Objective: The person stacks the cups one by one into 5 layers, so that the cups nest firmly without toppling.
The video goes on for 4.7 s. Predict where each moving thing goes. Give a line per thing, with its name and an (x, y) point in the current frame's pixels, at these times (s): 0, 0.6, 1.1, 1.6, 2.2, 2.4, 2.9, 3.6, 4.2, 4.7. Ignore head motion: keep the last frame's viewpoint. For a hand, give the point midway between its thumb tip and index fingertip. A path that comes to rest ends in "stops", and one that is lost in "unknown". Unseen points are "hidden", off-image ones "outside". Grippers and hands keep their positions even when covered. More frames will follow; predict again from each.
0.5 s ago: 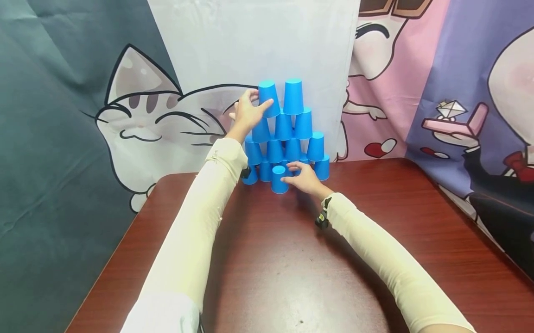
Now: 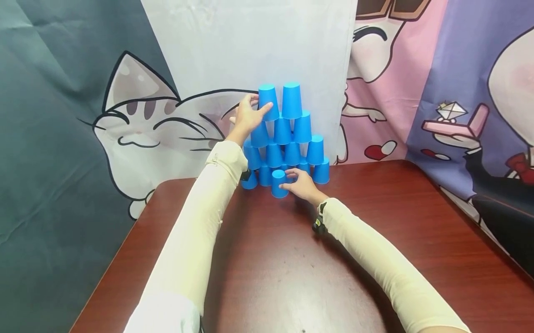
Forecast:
blue plastic cup: (279, 184) (279, 184) (278, 184) (278, 184) (277, 184) (282, 179) (289, 167) (285, 135) (276, 88) (280, 66)
left hand: (264, 98) (263, 104) (252, 112) (247, 134) (240, 152) (242, 156) (247, 160) (248, 165) (246, 166) (244, 166)
right hand: (282, 179) (283, 181) (281, 183) (279, 182) (280, 181) (285, 177) (292, 164) (287, 130) (280, 83) (284, 63)

